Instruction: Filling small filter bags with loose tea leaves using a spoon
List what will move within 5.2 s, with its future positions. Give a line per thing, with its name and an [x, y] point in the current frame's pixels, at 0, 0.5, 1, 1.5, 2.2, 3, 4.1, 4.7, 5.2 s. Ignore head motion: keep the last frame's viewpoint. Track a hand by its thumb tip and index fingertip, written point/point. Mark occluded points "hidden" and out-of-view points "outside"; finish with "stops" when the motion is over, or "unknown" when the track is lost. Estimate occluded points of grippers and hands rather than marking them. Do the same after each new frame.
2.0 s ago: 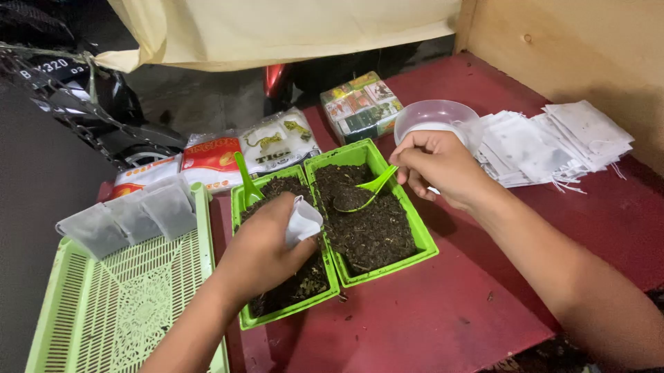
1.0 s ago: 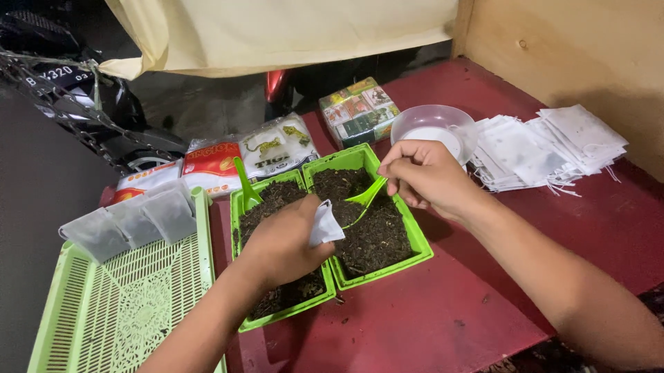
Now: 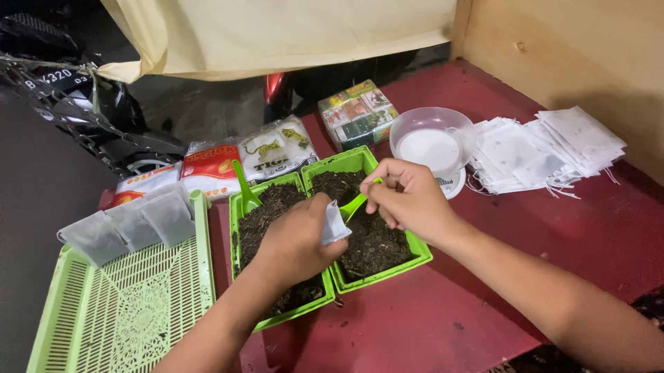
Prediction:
green plastic spoon: [351, 208] [350, 204] [347, 193] [342, 185] [347, 182] [360, 179] [364, 189] [366, 195] [370, 181]
white drawstring filter bag: [334, 225] [336, 223] [342, 210] [337, 201] [337, 204] [331, 214] [319, 207] [319, 202] [319, 200]
left hand: [343, 245]/[327, 215] [361, 241]/[336, 201] [324, 195]/[341, 183] [312, 188]/[329, 172] [308, 191]/[326, 177] [314, 193]/[317, 195] [299, 188]/[303, 200] [305, 188]/[308, 190] [305, 189]/[310, 189]
right hand: [371, 193]/[361, 186] [362, 193]/[356, 185] [367, 188]/[357, 187] [373, 193]/[359, 196] [382, 197]/[376, 192] [407, 188]/[409, 184] [374, 181]/[372, 175] [384, 175]/[377, 178] [391, 159]/[384, 160]

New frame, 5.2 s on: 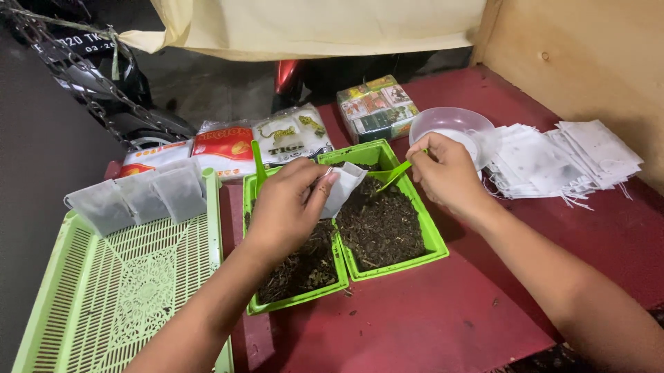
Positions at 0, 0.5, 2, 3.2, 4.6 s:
green plastic spoon: [390, 175] [400, 157] [366, 144] [369, 135] [362, 137]
white drawstring filter bag: [343, 188] [342, 187] [330, 189] [338, 192] [342, 187]
left hand: [331, 175]/[335, 175] [332, 178]/[333, 174] [324, 173]/[324, 169] [312, 163]/[321, 174] [323, 160]/[327, 172]
right hand: [415, 155]/[407, 154] [435, 135]/[430, 131] [386, 107]/[383, 107] [388, 102]/[384, 101] [372, 118]/[370, 121]

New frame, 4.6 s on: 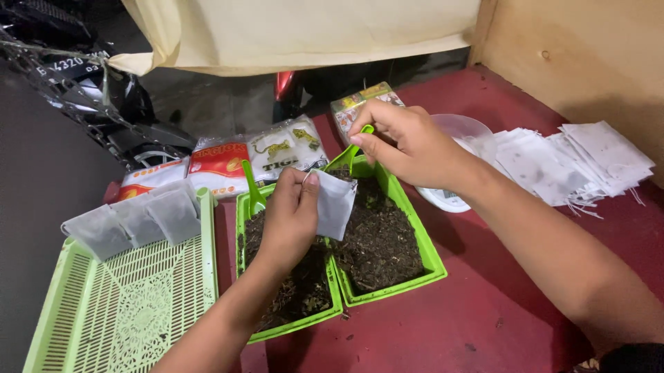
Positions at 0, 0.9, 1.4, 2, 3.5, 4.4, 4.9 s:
green plastic spoon: [345, 157] [341, 152] [346, 167] [345, 151] [358, 184] [352, 144] [336, 158]
white drawstring filter bag: [333, 204] [335, 200] [339, 203] [334, 194] [306, 188] [324, 201] [321, 201]
left hand: [311, 178]/[317, 190] [304, 183]/[312, 183] [308, 182]/[317, 181] [313, 177]/[316, 178] [276, 172]/[280, 169] [297, 180]/[303, 179] [292, 179]/[299, 179]
right hand: [355, 137]/[353, 141] [353, 132]/[350, 136] [350, 152]/[352, 157] [364, 131]/[359, 135] [366, 168]/[369, 172] [384, 114]/[379, 111] [358, 142]/[352, 138]

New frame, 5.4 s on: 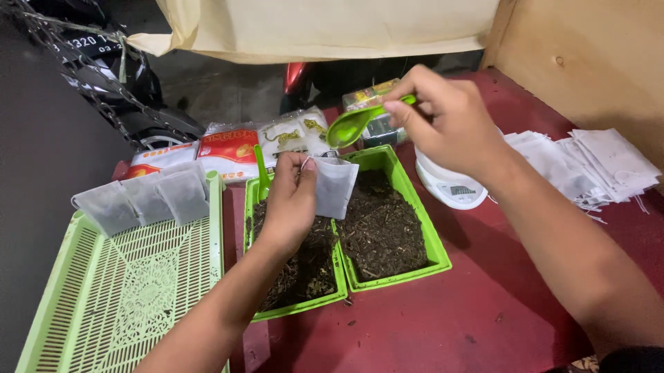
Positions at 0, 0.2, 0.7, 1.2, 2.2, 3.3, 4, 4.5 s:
green plastic spoon: [360, 119] [375, 124] [377, 168] [374, 179] [358, 137] [382, 169] [367, 184] hidden
white drawstring filter bag: [334, 188] [335, 187] [335, 188] [335, 189] [338, 190] [337, 190] [335, 184] [365, 175]
left hand: [310, 163]/[313, 168] [312, 164]/[313, 169] [308, 164]/[313, 167] [310, 167]/[316, 168] [318, 165]/[318, 171] [312, 169]/[317, 171] [303, 163]/[310, 164] [297, 162]/[299, 153]
right hand: [389, 105]/[393, 106] [392, 109]/[397, 109] [381, 155]/[379, 151] [384, 154]/[378, 153] [380, 111]/[384, 114] [400, 126]/[396, 112] [358, 175]/[365, 179] [386, 153]/[390, 155]

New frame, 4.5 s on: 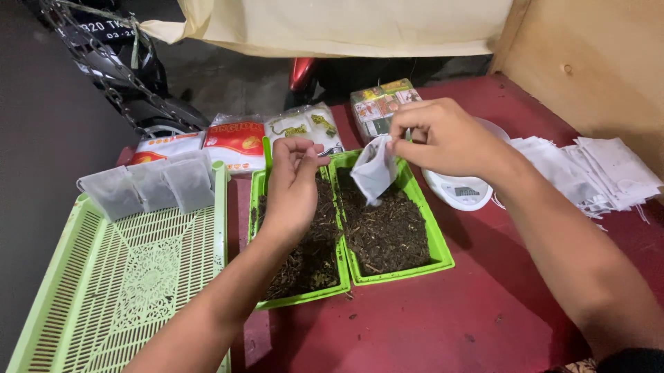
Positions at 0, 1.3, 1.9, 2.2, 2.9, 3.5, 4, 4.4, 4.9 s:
white drawstring filter bag: [373, 171] [351, 177] [356, 179] [358, 181] [349, 169] [350, 167] [347, 163] [343, 163] [347, 168]
left hand: [307, 154]/[308, 146] [339, 158]/[340, 163] [337, 159]/[341, 162] [344, 161]/[342, 163] [332, 154]/[336, 160] [330, 149]/[334, 154] [341, 156]/[333, 159] [349, 161]/[348, 152] [352, 168]/[356, 160]
right hand: [395, 150]/[400, 151] [350, 164]/[352, 159] [349, 169]/[355, 164] [349, 163]/[354, 161] [357, 153]/[358, 156] [355, 148]/[357, 148] [349, 160]/[358, 154] [353, 152]/[354, 148] [350, 156]/[350, 154]

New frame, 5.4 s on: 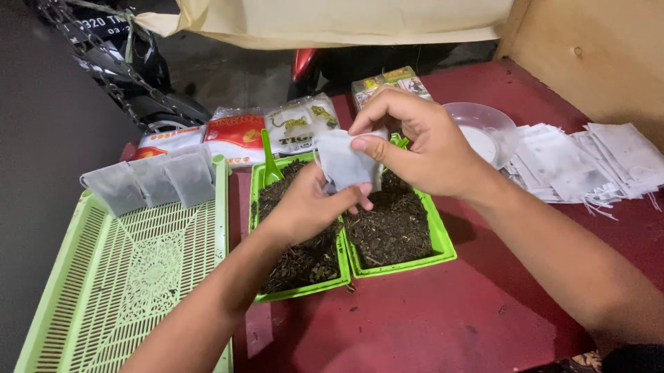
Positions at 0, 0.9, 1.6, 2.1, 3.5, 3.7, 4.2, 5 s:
white drawstring filter bag: [345, 162] [338, 173] [340, 182] [348, 176] [354, 158] [325, 177] [351, 192] [366, 180]
left hand: [366, 192]/[371, 173] [354, 184]/[343, 171] [357, 193]/[347, 181] [373, 192]/[363, 178] [316, 130]/[318, 139] [329, 141]/[326, 147] [343, 156]/[344, 160] [320, 143]/[324, 148]
right hand: [354, 140]/[353, 134] [344, 185]/[358, 185] [348, 188]/[346, 206] [365, 179]/[359, 178] [381, 134]/[381, 128] [356, 149]/[353, 139] [344, 176]/[354, 172] [354, 163]/[361, 166]

